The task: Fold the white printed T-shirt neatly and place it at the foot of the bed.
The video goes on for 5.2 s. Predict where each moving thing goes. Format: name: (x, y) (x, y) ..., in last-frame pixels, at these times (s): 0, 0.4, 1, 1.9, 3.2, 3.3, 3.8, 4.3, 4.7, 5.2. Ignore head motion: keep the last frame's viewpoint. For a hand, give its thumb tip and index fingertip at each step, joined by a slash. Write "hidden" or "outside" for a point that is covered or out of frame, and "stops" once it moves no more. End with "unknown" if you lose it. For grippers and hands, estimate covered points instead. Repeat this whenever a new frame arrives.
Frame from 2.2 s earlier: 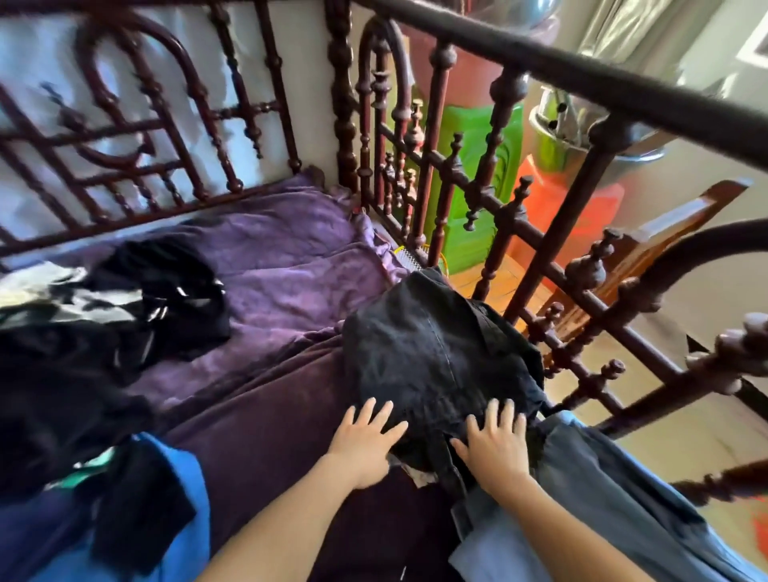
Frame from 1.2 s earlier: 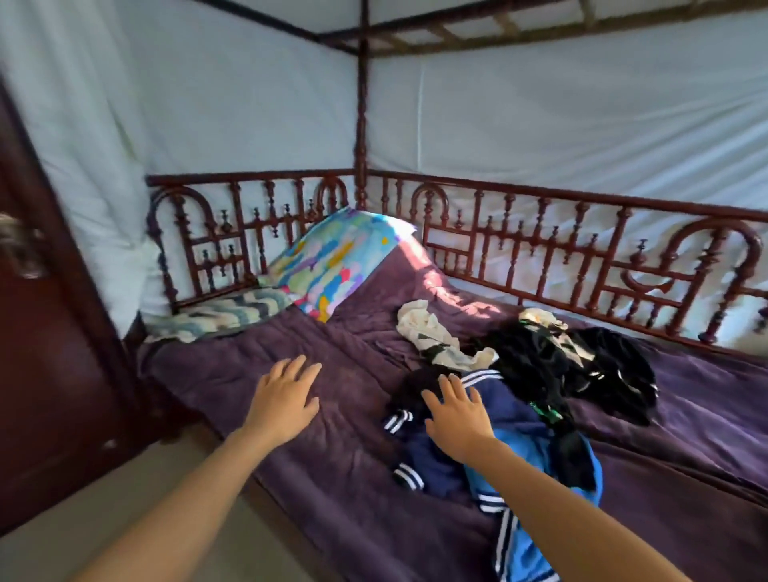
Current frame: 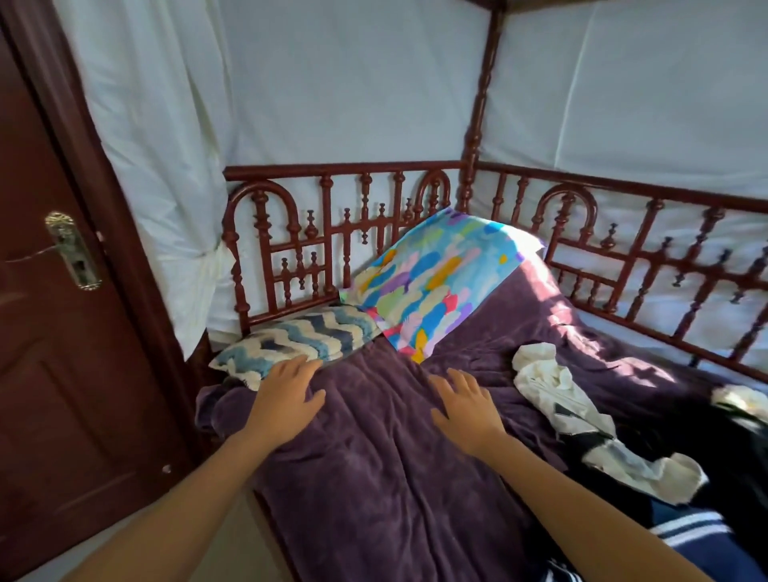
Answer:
white printed T-shirt: (588, 430) (588, 430) (588, 430) (588, 430) (497, 418) (484, 415) (412, 372) (430, 299) (441, 303) (458, 352)
left hand: (325, 383)/(319, 351) (385, 354)/(391, 333) (466, 403)/(476, 387) (510, 463)/(515, 452) (456, 435)/(476, 405) (444, 421)/(466, 393) (424, 289)/(431, 288) (405, 158)/(411, 151) (386, 230)/(395, 225) (429, 286)/(437, 278)
right hand: (431, 404)/(429, 369) (474, 402)/(487, 375) (559, 484)/(583, 466) (588, 471)/(615, 448) (452, 479)/(458, 459) (442, 455)/(444, 436) (447, 288)/(445, 286) (547, 192)/(547, 159) (536, 192)/(530, 189) (543, 161)/(533, 165)

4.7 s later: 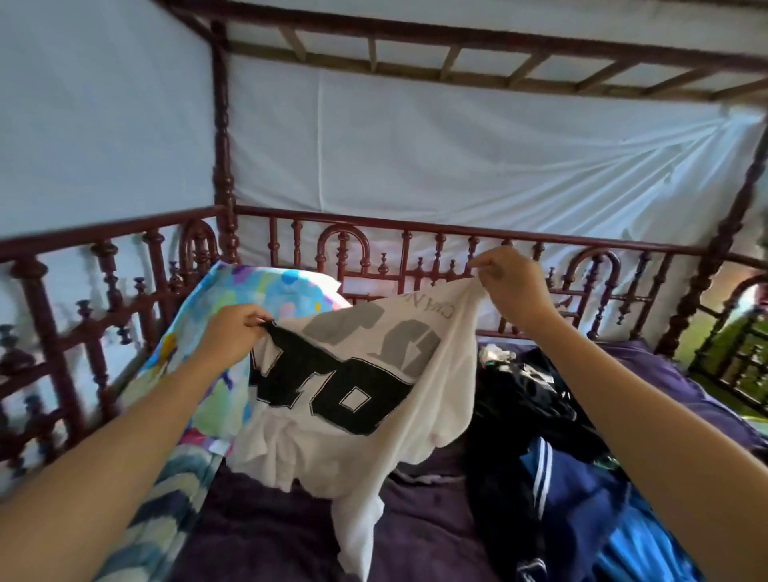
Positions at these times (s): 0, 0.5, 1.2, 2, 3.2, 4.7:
white printed T-shirt: (364, 396) (425, 444) (451, 557) (440, 548) (482, 453) (499, 474)
left hand: (261, 332)/(268, 322) (366, 387)/(361, 372) outside outside (416, 459)/(409, 453) (481, 498)/(464, 450)
right hand: (488, 267)/(470, 263) (488, 237)/(465, 240) outside (381, 532)/(387, 525) (538, 312)/(527, 314) (540, 299)/(534, 319)

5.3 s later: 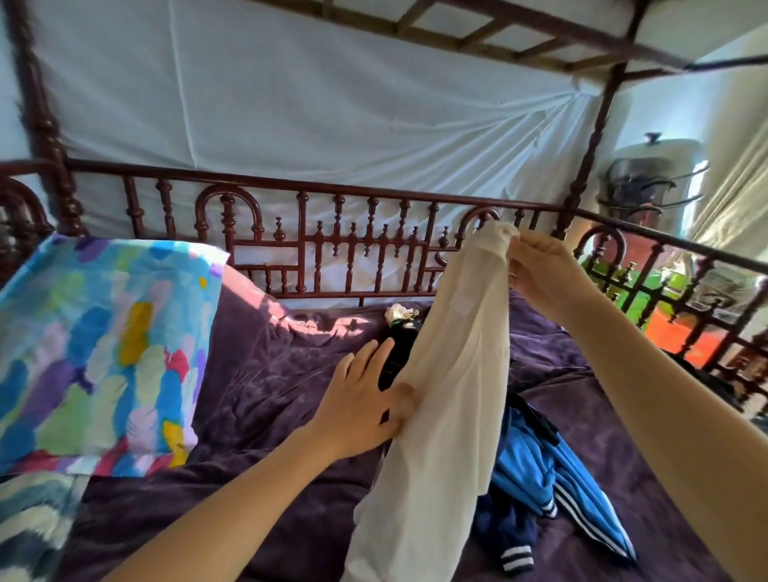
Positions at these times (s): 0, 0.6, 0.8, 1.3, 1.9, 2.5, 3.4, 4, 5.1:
white printed T-shirt: (444, 414) (389, 416) (364, 394) (317, 382) (313, 519) (307, 313) (305, 470) (305, 494) (314, 572)
left hand: (398, 403)/(407, 375) (316, 321)/(312, 322) (286, 265)/(283, 261) (247, 204)/(235, 151) (182, 471)/(187, 483) outside/(23, 54) (243, 433)/(212, 407) outside outside
right hand: (499, 240)/(485, 244) (507, 272)/(497, 280) (493, 267)/(482, 280) (465, 205)/(449, 206) (388, 349)/(383, 359) (551, 168)/(529, 194) (348, 425)/(360, 407) outside/(410, 547) outside

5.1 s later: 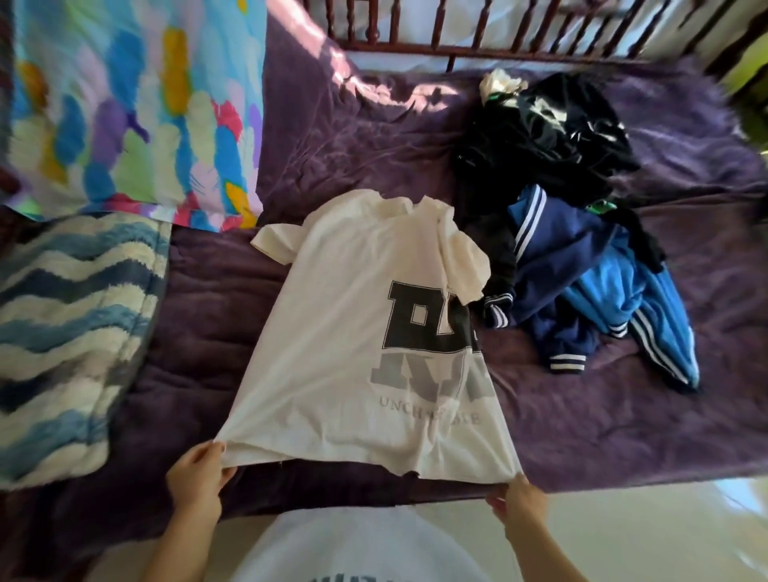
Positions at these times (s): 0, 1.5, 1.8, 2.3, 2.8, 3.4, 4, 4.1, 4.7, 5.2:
white printed T-shirt: (372, 336) (367, 347) (369, 342) (366, 355) (365, 351) (366, 353) (382, 353) (378, 354) (389, 355) (384, 351)
left hand: (221, 444)/(223, 438) (200, 446)/(200, 427) (190, 455)/(210, 442) (199, 460)/(204, 442) (210, 481)/(213, 473) (202, 472)/(204, 453) (215, 469)/(226, 455) (213, 457)/(225, 442) (236, 487)/(246, 454) (291, 310)/(289, 303)
right hand: (514, 481)/(500, 484) (513, 471)/(517, 474) (521, 477)/(512, 458) (529, 519)/(530, 511) (482, 486)/(491, 467) (524, 487)/(517, 484) (558, 483)/(558, 489) (536, 471)/(543, 485) (529, 432)/(541, 421) (477, 302)/(487, 289)

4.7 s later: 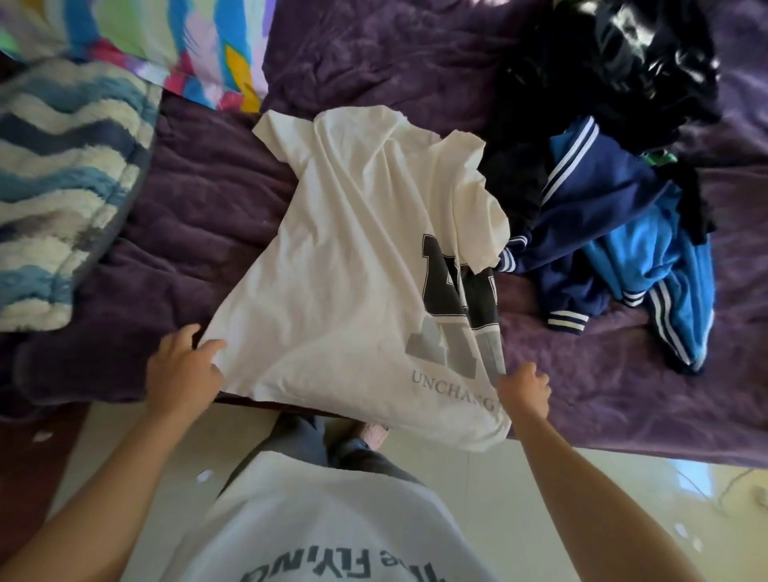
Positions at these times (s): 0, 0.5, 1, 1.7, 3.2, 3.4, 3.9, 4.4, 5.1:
white printed T-shirt: (378, 276) (374, 271) (380, 232) (396, 228) (394, 259) (394, 266) (391, 274) (394, 273) (387, 273)
left hand: (200, 372)/(215, 345) (280, 208)/(280, 201) (293, 129)/(258, 125) (293, 129)/(281, 107) (278, 177)/(268, 170) (279, 190)/(270, 184) (278, 220)/(270, 210) (324, 230)/(316, 222) (396, 241)/(386, 231)
right hand: (507, 379)/(523, 372) (485, 236)/(501, 225) (475, 192)/(480, 198) (507, 163)/(511, 150) (590, 200)/(596, 201) (602, 203)/(593, 209) (546, 240)/(551, 241) (611, 230)/(602, 228) (575, 218)/(574, 222)

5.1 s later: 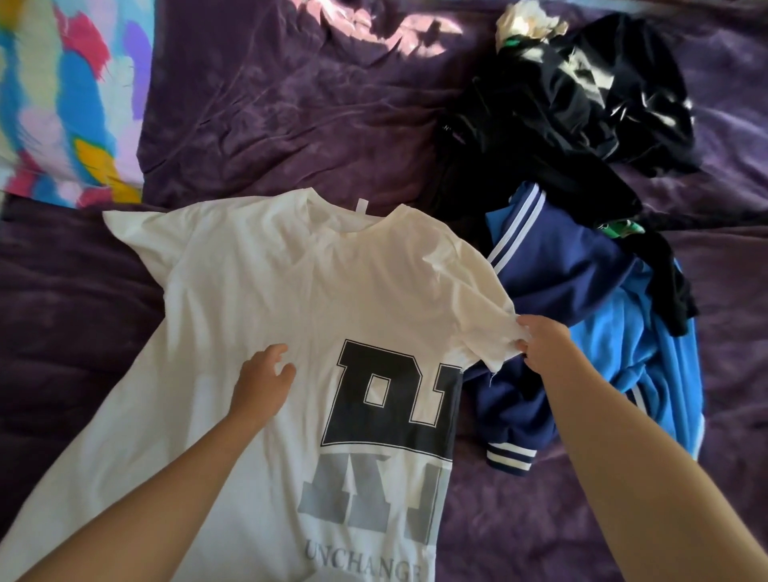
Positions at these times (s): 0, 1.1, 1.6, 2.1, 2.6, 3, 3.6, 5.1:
white printed T-shirt: (294, 386) (290, 384) (293, 381) (293, 383) (295, 385) (299, 385) (299, 385) (326, 384)
left hand: (287, 362)/(282, 343) (323, 391)/(319, 354) (318, 399)/(314, 359) (324, 404)/(318, 358) (317, 406)/(320, 366) (316, 407)/(319, 371) (141, 289)/(150, 296) (200, 325)/(215, 287)
right hand: (516, 317)/(519, 316) (515, 331)/(513, 328) (553, 290)/(544, 286) (499, 330)/(522, 338) (381, 325)/(387, 302) (399, 380)/(401, 342) (271, 396)/(276, 354) (260, 392)/(282, 358)

